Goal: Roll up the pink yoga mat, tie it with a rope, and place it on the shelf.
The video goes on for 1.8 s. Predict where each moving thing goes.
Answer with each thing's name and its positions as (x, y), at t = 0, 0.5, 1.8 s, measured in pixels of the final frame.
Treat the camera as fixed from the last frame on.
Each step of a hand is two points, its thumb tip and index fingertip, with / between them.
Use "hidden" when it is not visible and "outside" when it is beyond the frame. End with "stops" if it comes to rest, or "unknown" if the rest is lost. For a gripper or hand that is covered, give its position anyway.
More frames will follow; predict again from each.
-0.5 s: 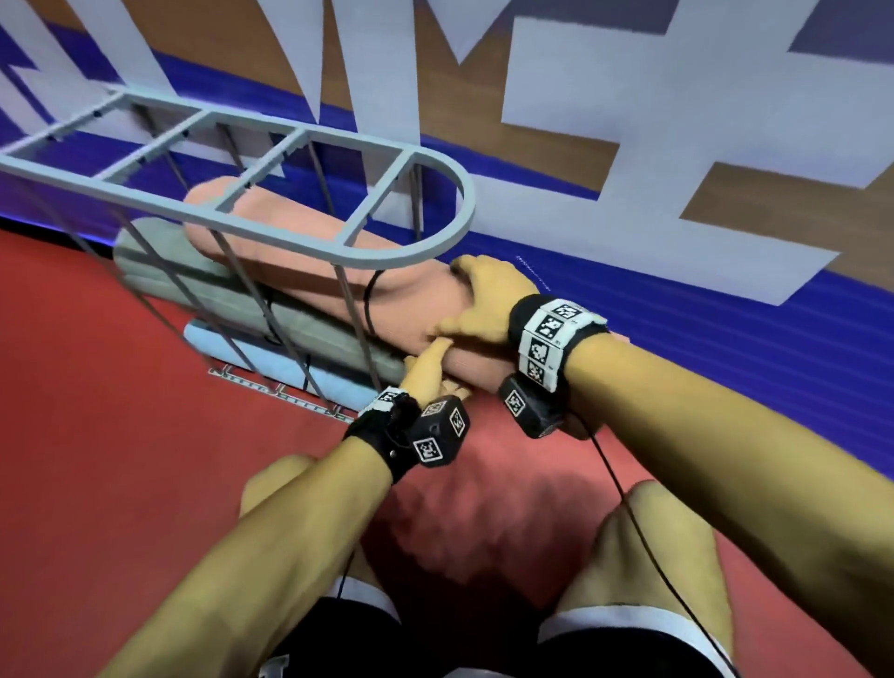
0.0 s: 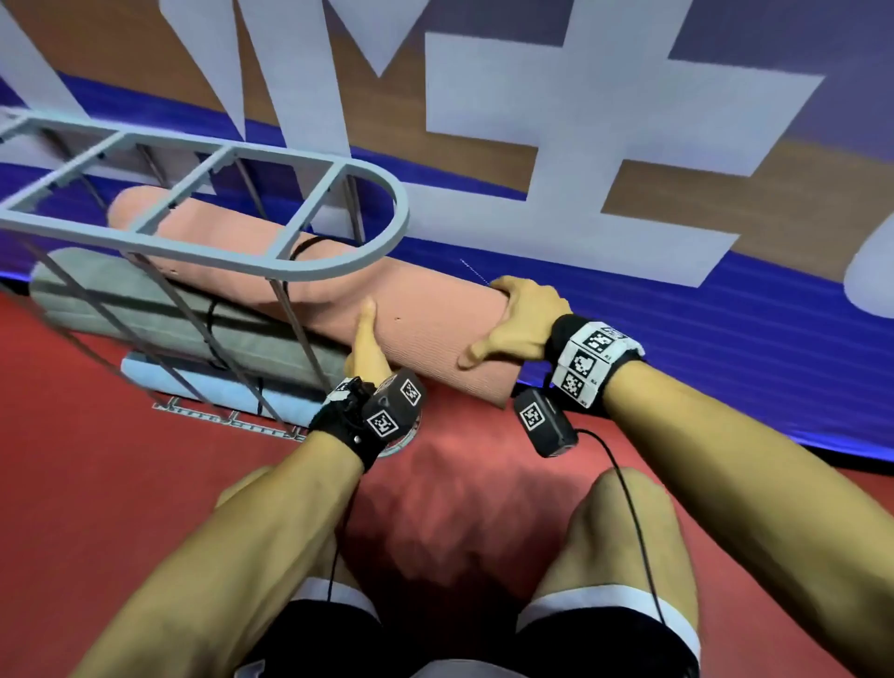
rolled pink yoga mat tied with black rope: (310, 282) (280, 291) (197, 259)
left hand: (374, 300)/(393, 328) (393, 310)/(400, 329) (352, 319)/(368, 334)
right hand: (459, 357)/(490, 287) (441, 347)/(468, 281) (373, 300)/(371, 319)

